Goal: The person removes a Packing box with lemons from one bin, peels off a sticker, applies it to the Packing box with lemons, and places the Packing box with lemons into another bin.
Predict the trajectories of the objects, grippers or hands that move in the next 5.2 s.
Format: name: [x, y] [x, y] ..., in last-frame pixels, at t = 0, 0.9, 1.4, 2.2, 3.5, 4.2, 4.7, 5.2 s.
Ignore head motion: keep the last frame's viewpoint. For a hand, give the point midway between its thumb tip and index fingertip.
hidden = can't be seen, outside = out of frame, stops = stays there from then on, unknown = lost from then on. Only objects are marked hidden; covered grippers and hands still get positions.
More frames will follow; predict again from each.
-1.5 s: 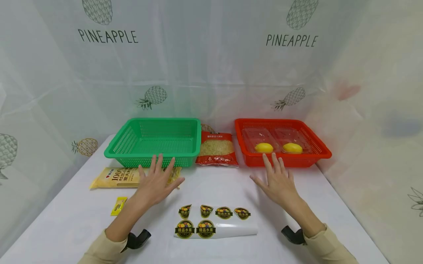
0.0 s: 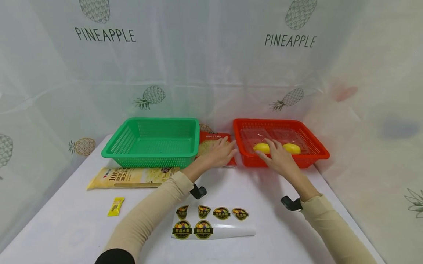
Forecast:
clear plastic box with a lemon: [258, 142] [258, 142] [259, 140] [258, 140] [258, 139] [258, 138] [257, 135] [252, 134]
left hand: [238, 147] [260, 144] [261, 147] [262, 151] [259, 149] [257, 138] [255, 133] [249, 125]
right hand: [264, 147] [268, 141] [270, 139] [269, 143] [268, 143] [268, 138] [267, 134] [265, 128]

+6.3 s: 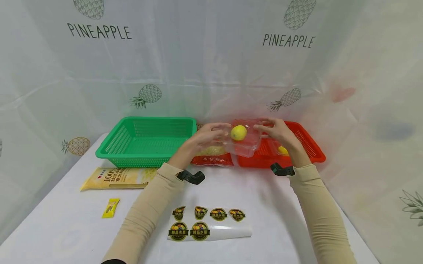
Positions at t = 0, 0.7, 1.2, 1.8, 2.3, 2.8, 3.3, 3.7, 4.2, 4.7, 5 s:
clear plastic box with a lemon: [243, 136] [235, 149] [229, 157] [225, 168] [222, 174] [220, 179] [219, 183] [218, 182] [215, 180] stops
left hand: [230, 131] [219, 139] [210, 144] [204, 151] [199, 156] [196, 162] [195, 166] stops
right hand: [259, 123] [250, 131] [243, 142] [241, 152] [240, 160] [239, 167] [239, 171] [237, 171] [235, 171] [232, 175] [231, 175]

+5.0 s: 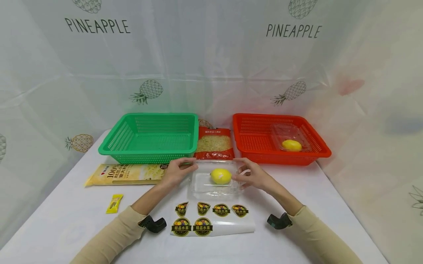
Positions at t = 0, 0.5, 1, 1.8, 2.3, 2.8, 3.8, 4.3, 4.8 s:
left hand: [197, 165] [197, 165] [196, 165] [196, 163] [198, 179] [210, 209] [219, 223] stops
right hand: [234, 171] [234, 171] [233, 172] [235, 172] [242, 185] [245, 206] [240, 214] [240, 215] [236, 216]

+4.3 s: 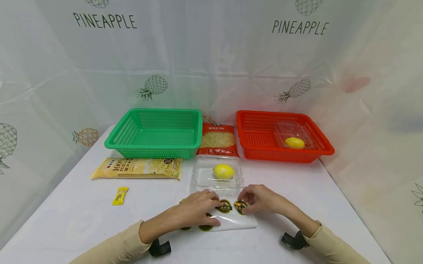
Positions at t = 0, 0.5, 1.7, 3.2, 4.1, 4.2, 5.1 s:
round black and gold fruit sticker: [241, 207] [240, 206] [243, 210] [243, 200] [226, 183] [224, 181] [218, 163]
left hand: [222, 219] [222, 218] [221, 222] [224, 218] [225, 177] [223, 174] [212, 161]
right hand: [243, 210] [238, 211] [240, 213] [243, 196] [226, 180] [225, 178] [224, 166]

